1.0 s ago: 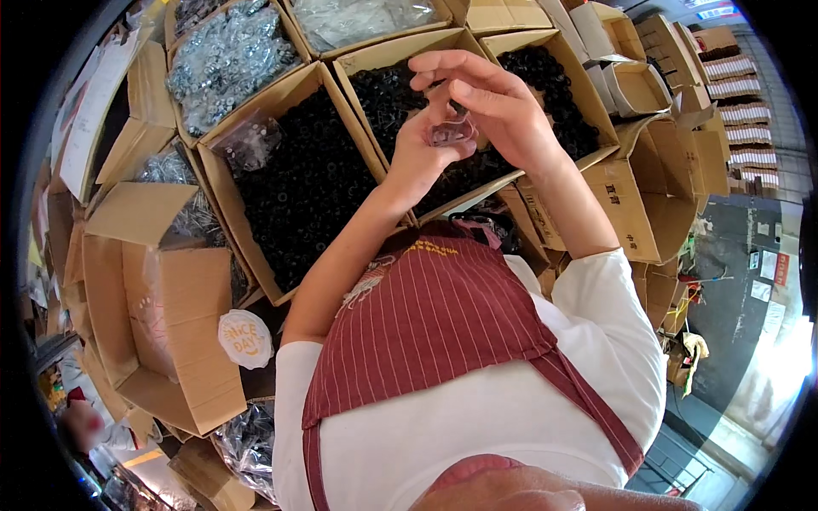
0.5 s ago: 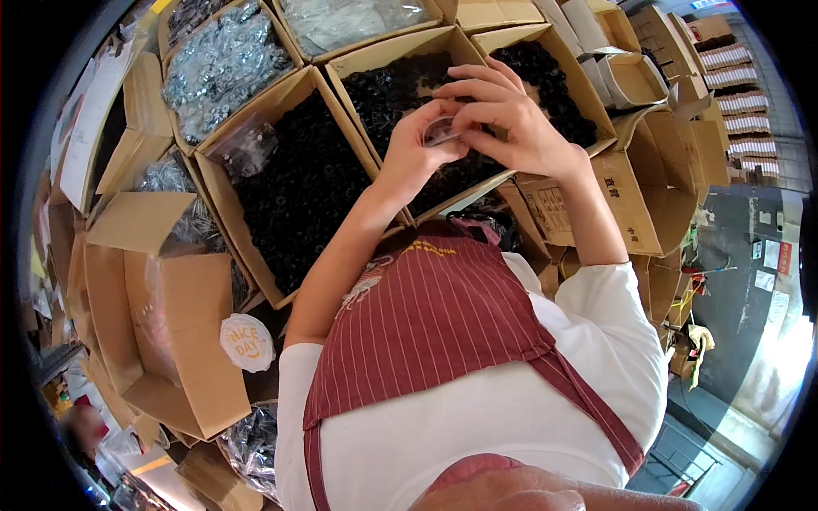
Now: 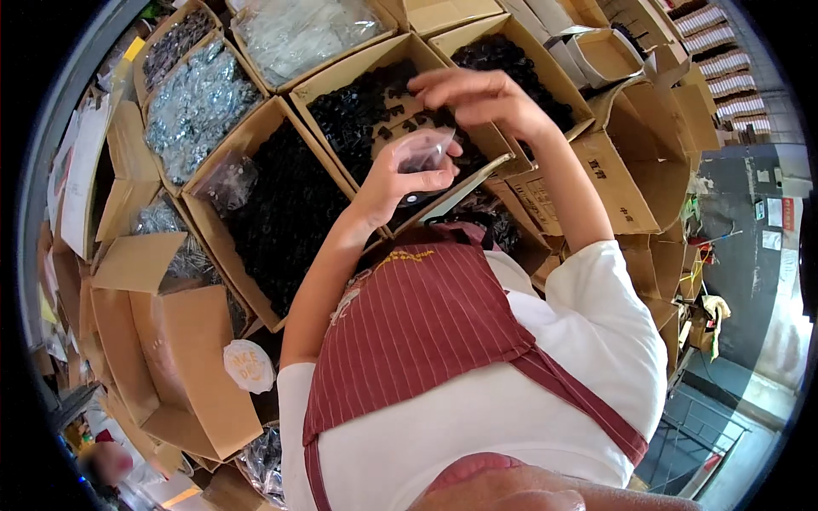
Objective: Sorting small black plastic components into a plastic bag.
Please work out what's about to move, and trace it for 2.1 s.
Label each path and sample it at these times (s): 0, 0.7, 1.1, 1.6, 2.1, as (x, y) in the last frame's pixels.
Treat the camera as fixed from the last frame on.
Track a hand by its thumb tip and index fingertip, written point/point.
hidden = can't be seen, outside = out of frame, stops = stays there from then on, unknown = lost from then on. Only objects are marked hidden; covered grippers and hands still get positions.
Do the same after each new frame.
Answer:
small clear plastic bag: (424, 152) (407, 143) (404, 147) (410, 144) (413, 144)
handful of small black plastic components: hidden (509, 109) (526, 91) (441, 119) (440, 113)
left hand: (450, 179)/(456, 149) (432, 154)/(429, 137) (430, 156)/(428, 138) (436, 157)/(427, 134) (437, 155)/(431, 126)
right hand: (462, 114)/(436, 102) (499, 114)/(506, 99) (528, 77)/(516, 75) (424, 130)/(416, 121) (411, 120)/(405, 119)

